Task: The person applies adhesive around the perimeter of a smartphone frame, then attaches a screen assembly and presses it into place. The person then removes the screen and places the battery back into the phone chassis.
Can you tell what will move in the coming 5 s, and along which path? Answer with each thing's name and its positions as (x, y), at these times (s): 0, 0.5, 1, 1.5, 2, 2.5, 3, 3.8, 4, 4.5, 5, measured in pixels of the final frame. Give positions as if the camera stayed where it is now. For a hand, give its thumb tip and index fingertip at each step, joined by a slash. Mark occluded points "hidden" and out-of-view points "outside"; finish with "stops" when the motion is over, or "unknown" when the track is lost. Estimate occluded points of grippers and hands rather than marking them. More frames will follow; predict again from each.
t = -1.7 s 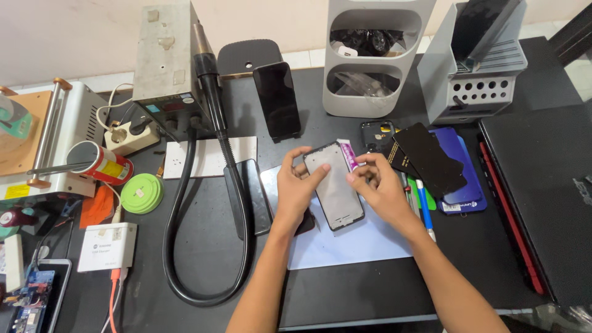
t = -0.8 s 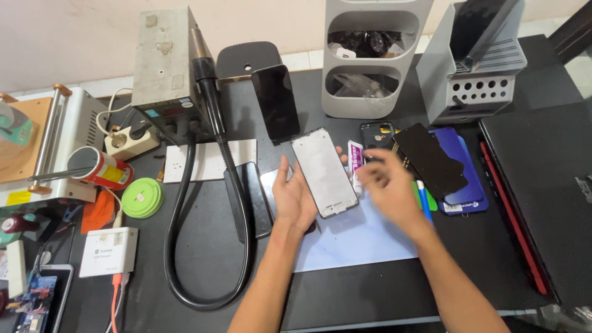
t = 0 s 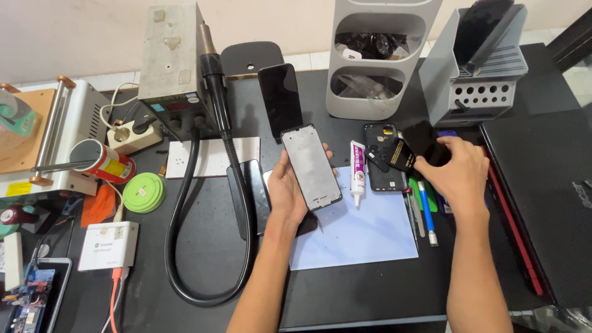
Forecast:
grey smartphone frame: (311, 167) (328, 173) (315, 167) (310, 163) (315, 166) (316, 165) (316, 164) (339, 176) (340, 178) (344, 180) (346, 181)
black screen assembly: (429, 150) (418, 150) (370, 180) (359, 187) (358, 188) (359, 187) (362, 184) (360, 177) (358, 177) (353, 179) (353, 179)
left hand: (284, 151)/(314, 139) (305, 152)/(327, 146) (297, 152)/(310, 141) (298, 155)/(299, 138) (306, 161)/(300, 137) (307, 161)/(301, 137) (308, 163)/(300, 137) (331, 171)/(329, 144) (332, 173)/(323, 141) (338, 178)/(330, 145) (339, 179)/(331, 147)
right hand: (419, 160)/(441, 142) (434, 152)/(424, 140) (375, 190)/(378, 159) (361, 201)/(365, 169) (359, 202)/(363, 170) (361, 199)/(365, 169) (364, 193)/(368, 167) (364, 190)/(372, 165) (362, 191)/(371, 166) (358, 194)/(368, 169) (358, 194)/(368, 170)

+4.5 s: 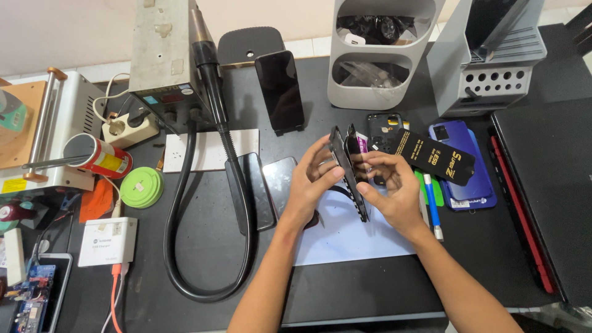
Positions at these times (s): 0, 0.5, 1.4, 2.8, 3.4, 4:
grey smartphone frame: (347, 173) (349, 174) (348, 174) (344, 167) (336, 168) (353, 185)
black screen assembly: (356, 171) (356, 172) (353, 172) (345, 166) (336, 168) (353, 185)
left hand: (340, 171)/(332, 136) (341, 172)/(334, 138) (343, 174)/(334, 136) (329, 163)/(322, 132) (320, 153)/(331, 146) (347, 174)/(352, 156)
right hand: (361, 187)/(372, 161) (361, 187)/(372, 162) (357, 188)/(367, 167) (342, 203)/(350, 168) (358, 196)/(338, 170) (381, 168)/(384, 143)

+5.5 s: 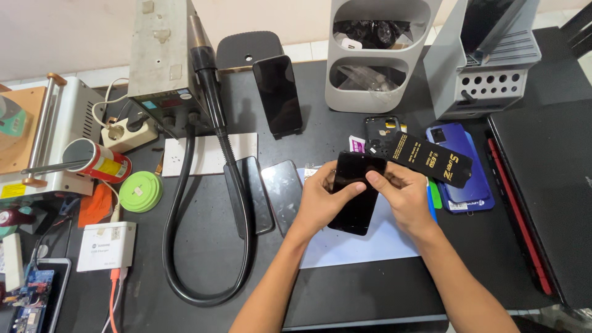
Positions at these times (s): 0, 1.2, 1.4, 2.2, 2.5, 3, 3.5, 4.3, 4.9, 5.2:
grey smartphone frame: (355, 193) (351, 190) (340, 176) (338, 176) (337, 175) (351, 164) (355, 190) (351, 199) (312, 175) (318, 169)
black screen assembly: (355, 193) (351, 190) (340, 176) (336, 177) (336, 176) (351, 164) (355, 190) (351, 199) (312, 175) (318, 169)
left hand: (362, 186)/(355, 165) (330, 164)/(332, 152) (309, 155)/(313, 146) (325, 164)/(321, 154) (331, 168)/(326, 155) (316, 159)/(312, 139) (357, 190)/(354, 174) (367, 197)/(357, 174) (309, 156)/(304, 147) (326, 161)/(318, 150)
right hand: (371, 175)/(366, 170) (357, 185)/(357, 181) (360, 184)/(362, 178) (353, 187)/(360, 178) (353, 188)/(362, 171) (385, 166)/(388, 174) (379, 170)/(379, 170) (373, 172)/(365, 168) (343, 195)/(346, 188) (349, 190)/(352, 186)

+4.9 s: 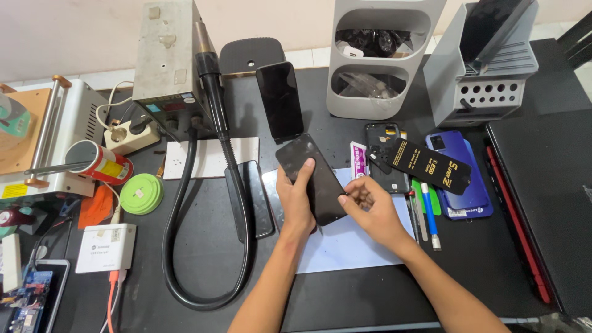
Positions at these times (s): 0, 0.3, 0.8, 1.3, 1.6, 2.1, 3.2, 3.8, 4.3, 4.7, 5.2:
grey smartphone frame: (313, 179) (319, 174) (311, 170) (317, 172) (327, 176) (325, 175) (324, 176) (330, 178) (328, 177) (315, 172) (322, 172)
black screen assembly: (313, 179) (319, 174) (311, 170) (317, 172) (327, 176) (325, 175) (324, 176) (330, 178) (328, 177) (315, 172) (322, 172)
left hand: (310, 161)/(304, 152) (327, 166)/(319, 156) (312, 161)/(309, 153) (329, 167)/(314, 154) (338, 172)/(325, 157) (333, 171)/(321, 158) (331, 170)/(322, 158) (337, 172)/(327, 158) (335, 173)/(323, 157) (321, 165)/(313, 154) (332, 168)/(321, 156)
right hand: (343, 200)/(346, 194) (348, 196)/(351, 192) (369, 180)/(372, 190) (351, 190)/(351, 187) (355, 189)/(358, 194) (356, 189)/(356, 193) (357, 190)/(357, 195) (356, 186)/(361, 198) (356, 187)/(361, 199) (359, 191)/(351, 186) (357, 187)/(356, 189)

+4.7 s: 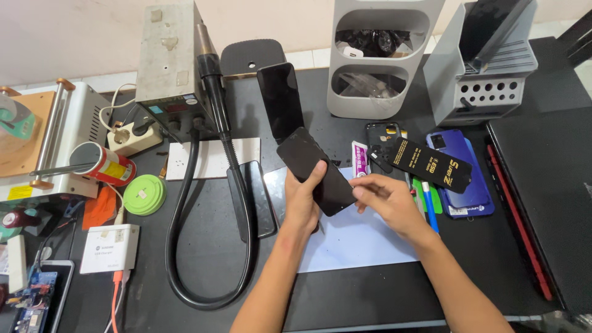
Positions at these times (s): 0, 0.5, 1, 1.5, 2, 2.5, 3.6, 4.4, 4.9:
grey smartphone frame: (316, 172) (323, 172) (320, 167) (336, 156) (337, 158) (334, 157) (347, 187) (326, 217) (331, 222)
black screen assembly: (316, 172) (324, 172) (320, 167) (336, 156) (338, 158) (334, 157) hidden hidden hidden
purple and white glue tube: (361, 163) (361, 163) (361, 163) (361, 163) (361, 163) (361, 163) (361, 163) (354, 159) (332, 134)
left hand: (322, 164)/(314, 154) (333, 168)/(322, 156) (312, 160)/(318, 151) (354, 186)/(347, 167) (353, 184)/(348, 169) (353, 187)/(351, 174) (311, 157)/(317, 146) (317, 192)/(321, 170) (320, 198)/(328, 177)
right hand: (360, 190)/(352, 186) (358, 186)/(357, 189) (355, 190)/(356, 180) (372, 175)/(370, 172) (373, 172)/(371, 175) (370, 175)/(370, 175) (359, 191)/(353, 187) (363, 172)/(369, 154) (344, 145)/(346, 131)

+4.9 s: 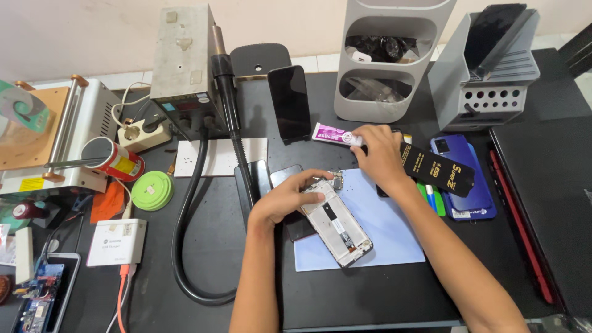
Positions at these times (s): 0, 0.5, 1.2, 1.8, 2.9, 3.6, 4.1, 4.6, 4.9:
grey smartphone frame: (335, 223) (315, 204) (347, 200) (350, 199) (338, 199) (338, 199) (338, 199) (323, 168) (349, 174)
small phone circuit board: (337, 181) (337, 175) (365, 164) (363, 161) (361, 158) (343, 169) (356, 175) (375, 183) (385, 178)
left hand: (324, 199)/(332, 179) (313, 183)/(311, 159) (340, 167)/(344, 168) (333, 179)/(344, 168) (327, 173)/(333, 168) (338, 177)/(343, 177) (346, 180)/(347, 177) (318, 166)/(320, 156) (342, 194)/(352, 195)
right hand: (348, 148)/(351, 135) (333, 185)/(338, 172) (376, 168)/(376, 154) (373, 169)/(378, 159) (376, 166)/(377, 163) (354, 185)/(354, 172) (365, 171)/(363, 163) (376, 168)/(371, 165) (387, 162)/(383, 157)

